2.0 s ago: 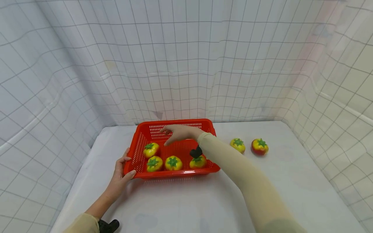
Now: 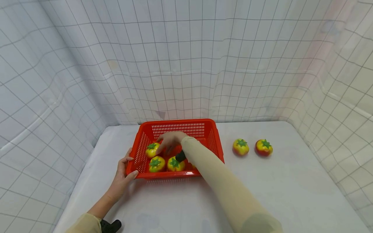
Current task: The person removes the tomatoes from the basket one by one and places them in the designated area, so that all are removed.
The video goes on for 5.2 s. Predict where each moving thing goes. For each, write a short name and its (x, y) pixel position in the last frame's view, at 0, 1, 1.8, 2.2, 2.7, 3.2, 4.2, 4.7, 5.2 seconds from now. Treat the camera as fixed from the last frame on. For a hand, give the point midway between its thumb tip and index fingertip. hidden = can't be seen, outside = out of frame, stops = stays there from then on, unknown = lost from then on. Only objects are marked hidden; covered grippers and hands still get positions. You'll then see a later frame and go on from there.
yellow-red tomato with green stem: (153, 150) (153, 149) (154, 149) (155, 147) (158, 141) (160, 135) (175, 130) (186, 127) (201, 125)
right hand: (150, 148) (149, 148) (147, 150) (149, 147) (152, 141) (155, 134) (169, 129) (179, 126) (194, 124)

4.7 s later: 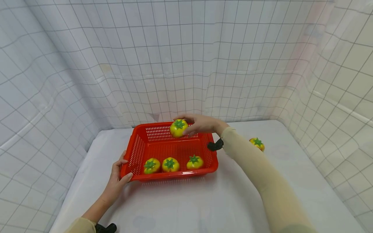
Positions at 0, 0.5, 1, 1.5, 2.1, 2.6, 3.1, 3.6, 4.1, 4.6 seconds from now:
yellow-red tomato with green stem: (179, 128) (194, 126) (212, 123) (221, 122) (237, 124) (250, 127) (262, 131) (272, 135) (277, 137) (278, 141)
right hand: (172, 127) (187, 125) (205, 122) (215, 120) (231, 121) (244, 124) (256, 128) (267, 131) (272, 135) (273, 139)

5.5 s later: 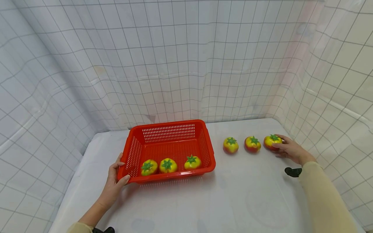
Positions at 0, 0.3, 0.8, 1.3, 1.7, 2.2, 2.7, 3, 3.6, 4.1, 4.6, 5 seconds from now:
right hand: (267, 140) (267, 140) (267, 140) (273, 140) (281, 138) (279, 131) (265, 126) (249, 128) (223, 132) (200, 135) (178, 139) (163, 145)

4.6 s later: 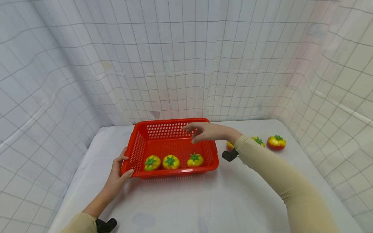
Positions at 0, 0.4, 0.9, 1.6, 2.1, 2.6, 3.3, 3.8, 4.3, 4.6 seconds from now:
right hand: (182, 136) (167, 141) (153, 149) (146, 158) (146, 160) (146, 164) (145, 165) (145, 166) (145, 163) (145, 158)

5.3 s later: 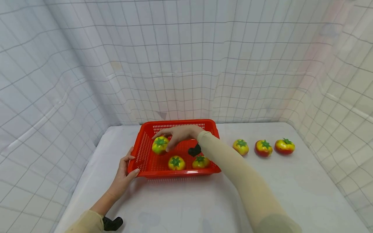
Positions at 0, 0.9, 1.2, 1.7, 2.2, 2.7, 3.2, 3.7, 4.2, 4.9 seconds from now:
yellow-red tomato with green stem: (160, 145) (178, 139) (188, 137) (208, 138) (228, 142) (241, 148) (243, 161) (244, 169) (243, 171) (243, 172)
right hand: (154, 145) (172, 138) (181, 137) (201, 137) (222, 141) (234, 146) (236, 159) (239, 167) stops

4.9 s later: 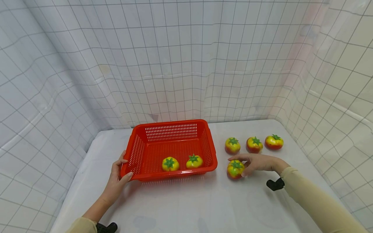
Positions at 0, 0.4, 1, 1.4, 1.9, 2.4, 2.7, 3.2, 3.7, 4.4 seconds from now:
right hand: (230, 167) (230, 167) (231, 167) (232, 166) (237, 160) (235, 148) (227, 147) (207, 145) (187, 142) (172, 148)

